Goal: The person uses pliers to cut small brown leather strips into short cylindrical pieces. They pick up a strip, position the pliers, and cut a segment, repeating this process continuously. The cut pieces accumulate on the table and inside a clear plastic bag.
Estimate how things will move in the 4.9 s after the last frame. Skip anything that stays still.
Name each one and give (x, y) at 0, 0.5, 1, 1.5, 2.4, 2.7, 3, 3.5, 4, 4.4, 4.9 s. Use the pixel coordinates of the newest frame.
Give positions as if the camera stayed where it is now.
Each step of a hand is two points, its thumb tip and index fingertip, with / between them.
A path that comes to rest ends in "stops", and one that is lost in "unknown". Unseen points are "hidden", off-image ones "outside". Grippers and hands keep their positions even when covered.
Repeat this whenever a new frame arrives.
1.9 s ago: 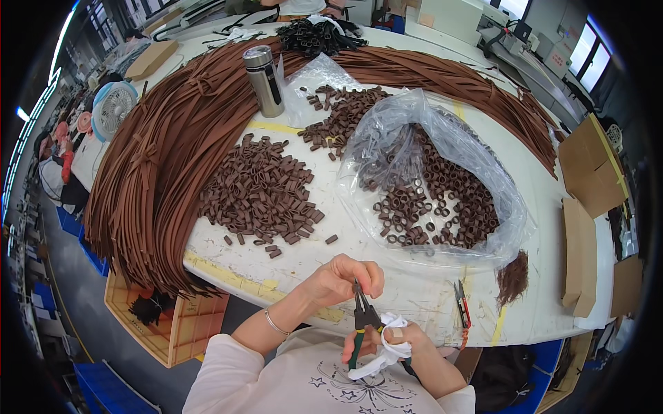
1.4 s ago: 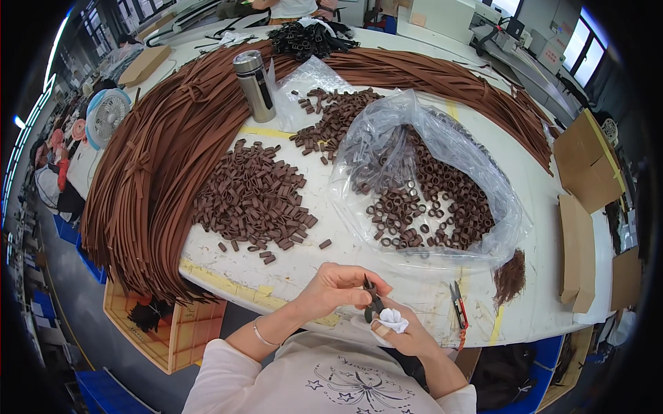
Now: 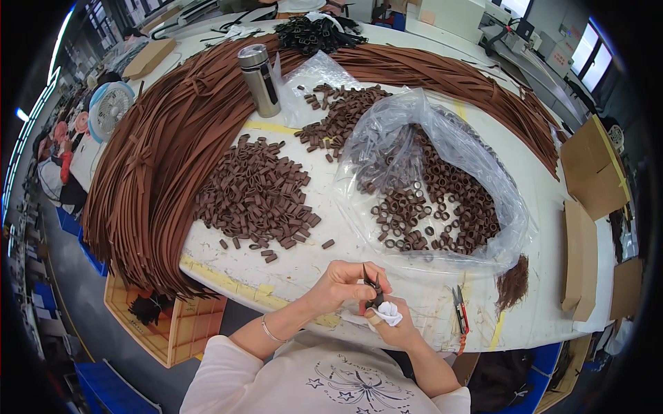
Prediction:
green-handled pliers with white cloth wrap: (376, 295) (387, 297) (389, 299) (371, 296) (372, 302) (369, 300) (370, 288) (365, 282) (368, 279) (368, 274) (386, 297)
small brown leather loop: (371, 282) (400, 232) hidden hidden hidden hidden hidden hidden hidden hidden hidden
small brown leather loop: (328, 244) (328, 244) (331, 242) (358, 255) (368, 288) (364, 291) (365, 274) (359, 268) (362, 264) (361, 260) hidden
left hand: (372, 293)/(381, 288) (403, 241)/(398, 209) (327, 247)/(329, 237) (352, 256)/(367, 248) (352, 294)/(378, 290) (352, 297)/(375, 290) (360, 278)/(373, 277) (359, 272)/(367, 271) (361, 269)/(369, 269) (359, 263)/(369, 264) (347, 201)/(345, 184)
right hand: (365, 312)/(364, 311) (388, 318)/(375, 314) (387, 325)/(379, 320) (372, 322)/(359, 316) (388, 323)/(367, 322) (379, 324)/(361, 314) (366, 309)/(362, 303) (357, 304)/(358, 300) (359, 299)/(359, 299) (359, 296)/(358, 293) (382, 322)/(372, 317)

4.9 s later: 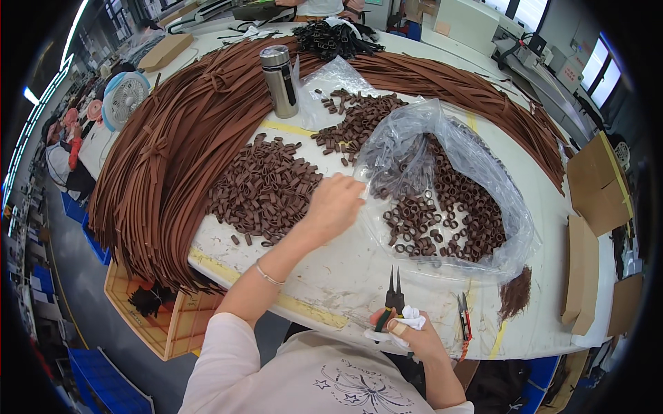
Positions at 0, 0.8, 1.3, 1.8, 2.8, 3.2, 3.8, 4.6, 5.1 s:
green-handled pliers with white cloth wrap: (395, 300) (377, 293) (381, 307) (379, 299) (382, 282) (389, 298) (379, 289) (371, 297) (375, 291)
small brown leather loop: hidden (372, 246) (373, 271) (374, 286) (378, 263) hidden hidden hidden hidden
small brown leather loop: hidden (331, 201) (331, 201) (331, 201) (331, 201) (341, 206) (355, 214) (373, 255) (377, 276)
left hand: (361, 204)/(361, 188) (366, 247)/(385, 237) (365, 271)/(382, 266) (371, 294)/(383, 287) (384, 270)/(388, 266) (371, 207)/(371, 197) (346, 216)/(345, 216) (361, 259)/(372, 258) (370, 281)/(379, 280)
right hand: (389, 324)/(380, 319) (378, 318)/(366, 317) (396, 324)/(373, 322) (376, 320)/(370, 308) (376, 303)/(371, 296) (384, 321)/(376, 317) (376, 317)/(372, 305) (373, 321)/(361, 316) (368, 312)/(365, 306)

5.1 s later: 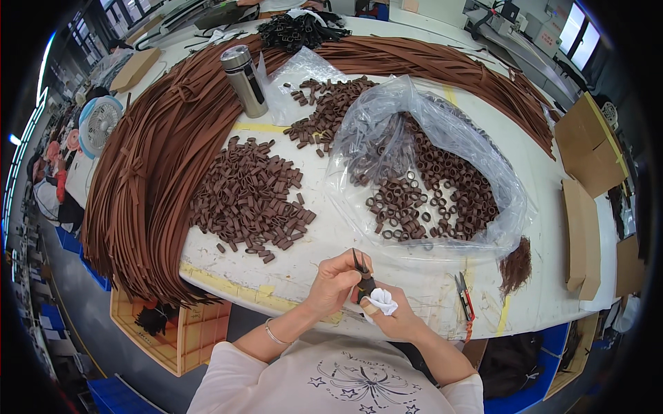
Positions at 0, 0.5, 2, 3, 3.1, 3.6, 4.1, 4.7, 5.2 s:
green-handled pliers with white cloth wrap: (366, 283) (364, 281) (368, 285) (368, 296) (368, 296) (369, 297) (373, 299) (368, 288) (362, 275)
small brown leather loop: hidden hidden (327, 203) (354, 250) (355, 252) (357, 252) (363, 272) (361, 275) (357, 261)
left hand: (358, 274)/(367, 272) (355, 273)/(365, 269) (322, 208)/(328, 199) (350, 257)/(354, 258) (351, 258)/(354, 259) (352, 259)/(350, 264) (358, 278)/(365, 276) (359, 282)/(369, 277) (357, 264)/(359, 263)
right hand: (362, 305)/(358, 299) (359, 306)/(356, 299) (369, 309)/(359, 305) (375, 318)/(359, 317) (374, 319)/(358, 321) (374, 323)/(361, 317) (390, 315)/(366, 319) (368, 306)/(360, 297) (360, 296)/(357, 291)

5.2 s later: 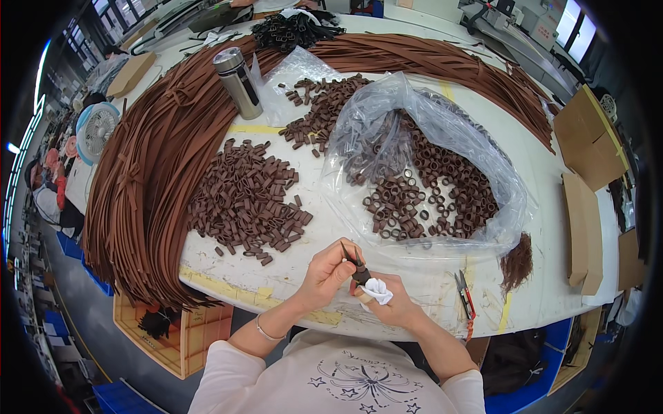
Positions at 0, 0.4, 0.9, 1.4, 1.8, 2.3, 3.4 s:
green-handled pliers with white cloth wrap: (360, 275) (356, 264) (386, 270) (374, 284) (363, 284) (362, 290) (359, 273)
small brown leather loop: (354, 262) (347, 245) hidden hidden hidden hidden hidden
small brown leather loop: (297, 201) (297, 201) (297, 201) (300, 193) (346, 236) (349, 255) (350, 259)
left hand: (354, 265)/(357, 264) (346, 252)/(353, 253) (396, 189)/(386, 191) (301, 199)/(301, 191) (343, 242)/(356, 230) (345, 255)/(359, 242) (349, 264)/(362, 261)
right hand: (358, 297)/(356, 291) (357, 292)/(353, 290) (386, 295)/(372, 295) (372, 310)/(366, 301) (366, 311)/(352, 306) (376, 309)/(353, 308) (356, 295)/(356, 291)

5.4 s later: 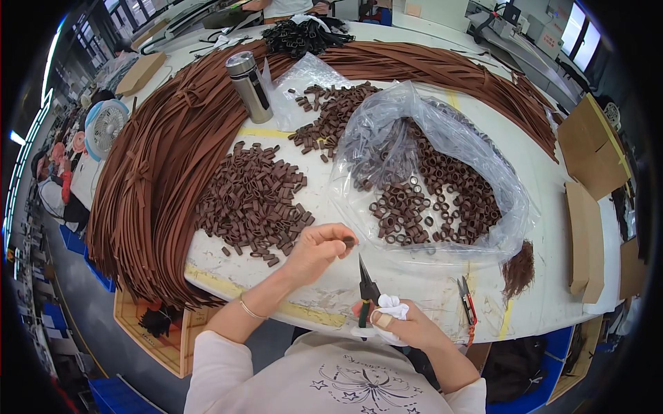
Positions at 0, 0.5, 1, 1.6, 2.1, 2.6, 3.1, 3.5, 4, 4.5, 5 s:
small brown leather loop: (348, 242) (363, 278) (362, 273) (383, 216) hidden hidden hidden hidden hidden hidden hidden
small brown leather loop: hidden hidden hidden hidden hidden (324, 212) (352, 239) (357, 250) (350, 268) (357, 288) (362, 287)
left hand: (341, 245)/(352, 243) (359, 285)/(366, 283) (360, 279)/(365, 278) (380, 231)/(384, 215) (293, 206)/(303, 203) (322, 219)/(324, 214) (348, 249)/(352, 239) (350, 256)/(355, 246) (354, 273)/(366, 268) (357, 295)/(385, 274) (360, 297)/(373, 295)

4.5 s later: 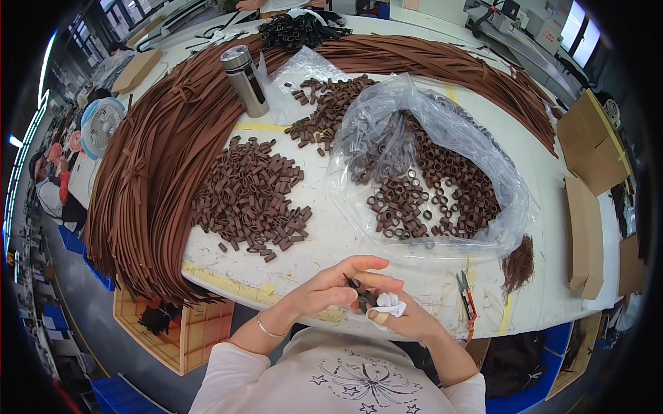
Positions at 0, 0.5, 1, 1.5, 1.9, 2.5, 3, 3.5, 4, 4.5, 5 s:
green-handled pliers with white cloth wrap: (365, 297) (367, 295) (368, 290) (374, 279) (386, 268) (416, 267) (415, 283) (401, 294) (385, 289) (375, 294) (374, 296)
small brown leather loop: (354, 284) (360, 283) (362, 277) (372, 268) (384, 247) hidden hidden hidden hidden hidden hidden
small brown leather loop: hidden hidden hidden hidden hidden hidden hidden hidden (343, 228) (364, 254) (369, 272)
left hand: (355, 291)/(383, 270) (358, 294)/(371, 290) (361, 287)/(376, 285) (367, 279)/(380, 275) (383, 250)/(393, 251) (364, 186)/(356, 184) (322, 207)/(322, 187) (328, 216)/(332, 213) (343, 235)/(343, 230) (358, 260)/(375, 249) (365, 277)/(379, 271)
right hand: (368, 313)/(358, 302) (362, 315)/(358, 307) (362, 308)/(362, 305) (360, 296)/(361, 295) (389, 287)/(374, 283) (428, 283)/(403, 290) (417, 309)/(398, 301) (398, 323)/(401, 321) (388, 314)/(385, 311) (384, 318)/(366, 317) (389, 318)/(363, 315)

